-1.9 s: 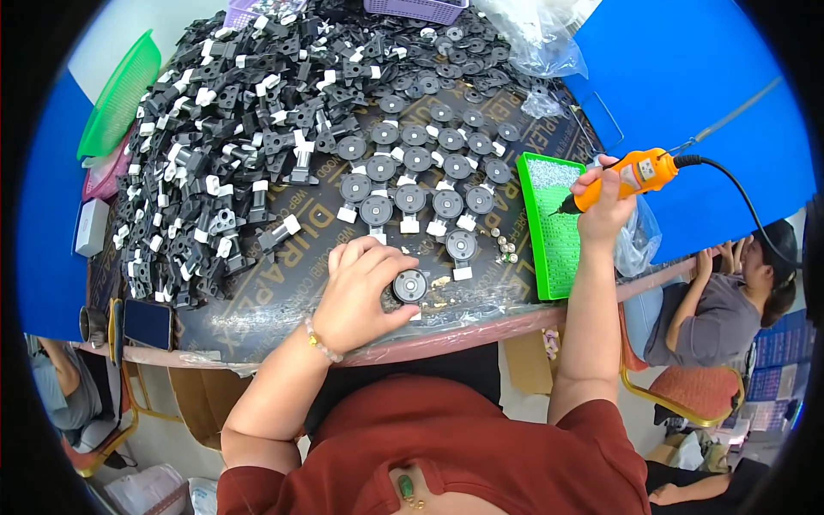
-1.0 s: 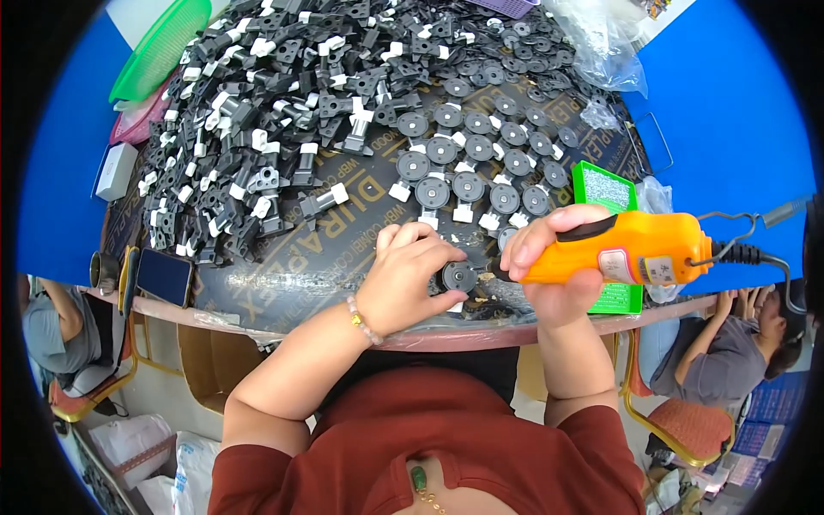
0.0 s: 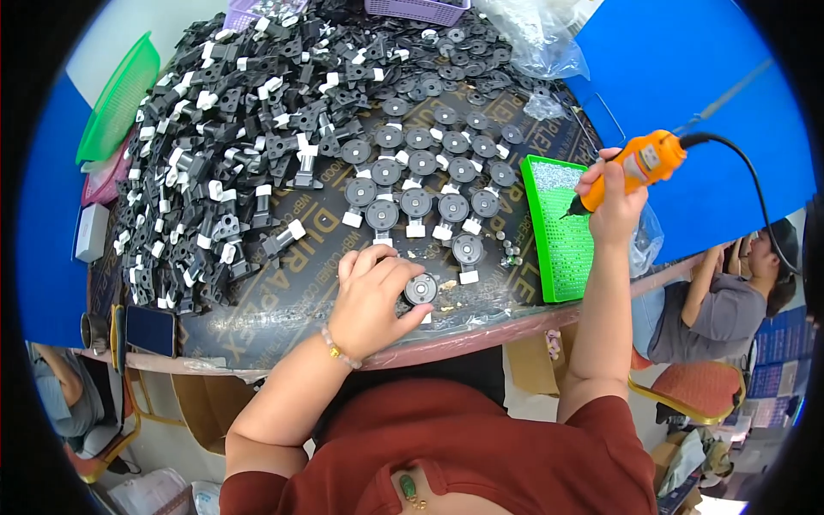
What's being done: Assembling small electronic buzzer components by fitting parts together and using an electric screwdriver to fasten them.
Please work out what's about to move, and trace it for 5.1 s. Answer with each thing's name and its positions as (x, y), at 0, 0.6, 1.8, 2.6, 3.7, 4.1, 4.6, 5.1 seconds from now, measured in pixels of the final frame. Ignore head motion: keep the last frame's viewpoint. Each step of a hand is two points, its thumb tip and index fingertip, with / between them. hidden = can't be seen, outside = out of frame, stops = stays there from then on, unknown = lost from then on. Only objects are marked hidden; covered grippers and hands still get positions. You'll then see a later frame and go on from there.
orange electric screwdriver: (631, 169) (628, 177) (521, 241) (628, 174) (579, 259) (536, 265) (518, 249) (647, 240)
round black buzzer assembly with white tab: (420, 288) (417, 288) (423, 292) (419, 293) (420, 293) (426, 291) (424, 297) (230, 335)
left hand: (425, 310)/(421, 273) (422, 313)/(415, 268) (431, 311)/(419, 277) (425, 313)/(416, 277) (426, 313)/(419, 275) (426, 312)/(420, 276) (425, 316)/(415, 282) (249, 355)/(230, 322)
right hand: (611, 162)/(602, 153) (609, 166)/(601, 161) (467, 278)/(450, 235) (607, 163)/(603, 159) (583, 302)/(526, 230) (509, 315)/(464, 254) (519, 280)/(457, 241) (665, 255)/(626, 206)

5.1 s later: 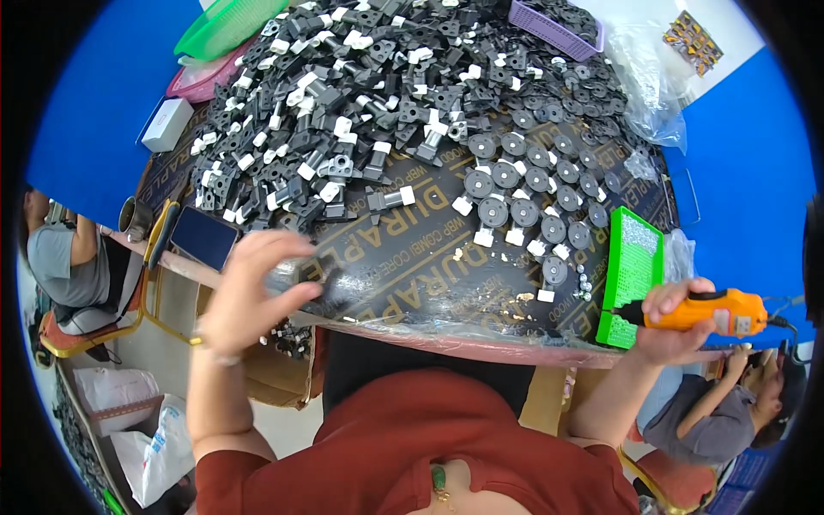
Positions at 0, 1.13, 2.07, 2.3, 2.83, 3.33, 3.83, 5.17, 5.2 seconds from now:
orange electric screwdriver: (702, 313) (693, 252) (630, 269) (619, 278) (703, 252) (696, 259) hidden (614, 263) (616, 262)
round black buzzer assembly with white tab: (493, 214) (493, 275) (497, 287) (499, 288) (494, 287) (494, 286) (494, 288) stops
left hand: (318, 298)/(311, 258) (484, 299)/(498, 264) (493, 308)/(499, 271) (492, 309)/(501, 272) (491, 309)/(498, 271) (490, 308)/(497, 271) (489, 310)/(497, 272) (496, 311)/(501, 274) (496, 311)/(501, 274)
right hand: (712, 330)/(695, 279) (685, 239)/(681, 231) (603, 288)/(580, 236) (568, 288)/(559, 248) (691, 234)/(686, 226) (689, 243)/(683, 235) unknown

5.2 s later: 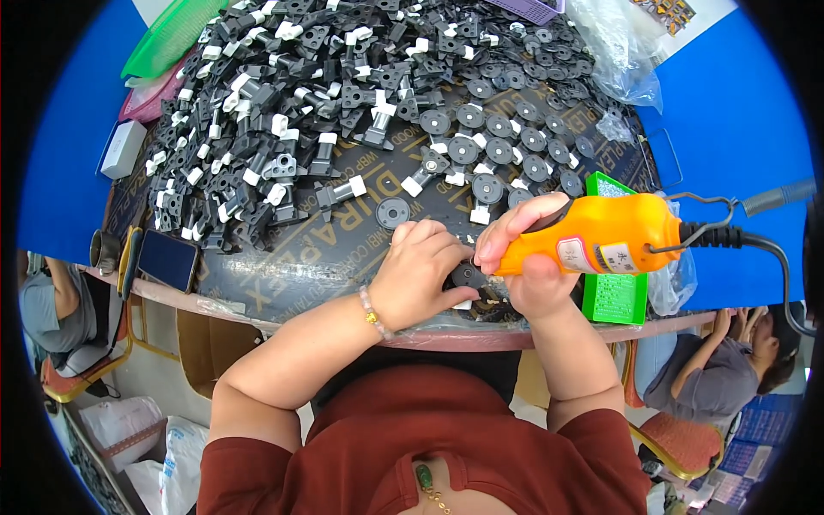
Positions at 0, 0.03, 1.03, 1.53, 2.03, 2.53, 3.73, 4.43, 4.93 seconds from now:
orange electric screwdriver: (590, 237) (594, 238) (680, 207) (674, 279) (606, 263) (622, 261) (647, 261) stops
black round disc cover: (393, 214) (393, 214) (393, 214) (393, 214) (393, 214) (393, 214) (393, 214) (396, 213) (422, 180)
black buzzer base with white tab: (425, 173) (425, 173) (425, 173) (425, 173) (425, 173) (425, 173) (434, 176) (363, 158) (367, 160)
left hand: (467, 297)/(468, 258) (467, 297)/(469, 258) (462, 294)/(466, 254) (464, 295)/(470, 254) (464, 295)/(470, 254) (468, 298)/(470, 255) (361, 176)/(359, 155) (337, 135)/(356, 128) (344, 135)/(364, 132)
right hand: (530, 265)/(517, 215) (537, 264)/(519, 215) (663, 191)/(658, 187) (671, 318)/(640, 240) (572, 303)/(536, 241) (603, 291)/(559, 212) (430, 182)/(444, 157) (407, 231)/(389, 195) (426, 200)/(421, 163)

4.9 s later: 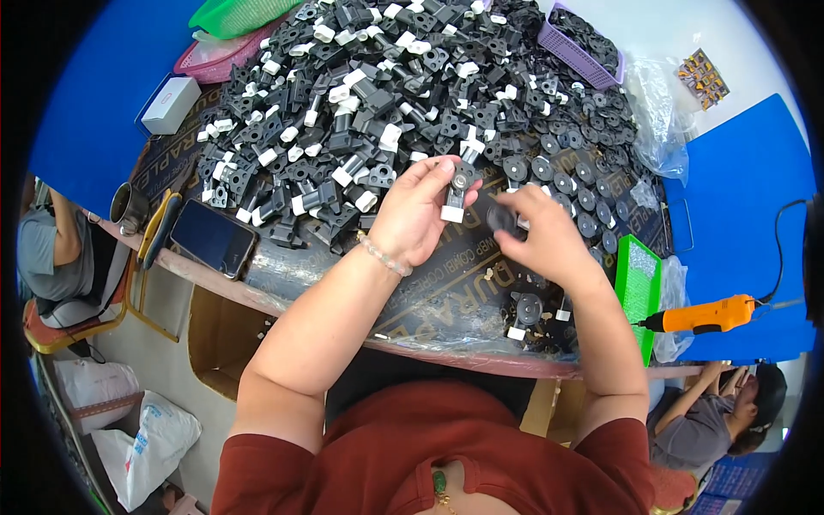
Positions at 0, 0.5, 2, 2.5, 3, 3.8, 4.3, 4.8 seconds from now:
orange electric screwdriver: (703, 315) (703, 315) (690, 341) (703, 331) (702, 282) (703, 318) (671, 296) (673, 294)
round black buzzer assembly with white tab: (528, 309) (528, 309) (293, 379) hidden hidden hidden hidden hidden
black round disc cover: (501, 219) (477, 198) (491, 246) (486, 248) (513, 287) (519, 301) stops
black buzzer base with white tab: (458, 189) (469, 220) (486, 264) (481, 268) (506, 308) (513, 321) stops
left hand: (446, 162)/(460, 163) (457, 174)/(483, 177) (307, 398)/(303, 368) (485, 267)/(492, 220) (513, 305)/(523, 275) (517, 317)/(527, 286) stops
right hand: (502, 238)/(502, 203) (476, 214)/(486, 178) (685, 357)/(694, 296) (688, 328)/(697, 304) (689, 265)/(689, 262) (697, 320)/(693, 287) (635, 305)/(630, 267) (614, 298)/(617, 266)

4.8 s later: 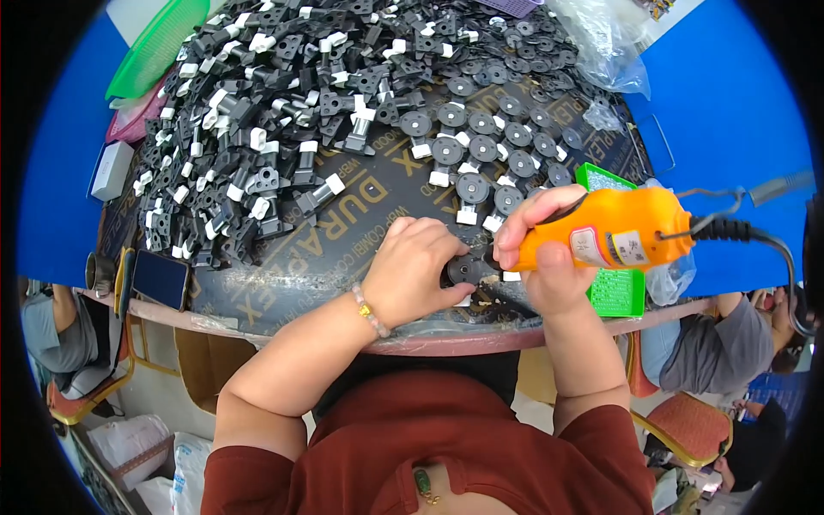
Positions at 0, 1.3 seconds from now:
orange electric screwdriver: (600, 232) (695, 248)
right hand: (534, 249)/(538, 204) (692, 241)/(678, 205)

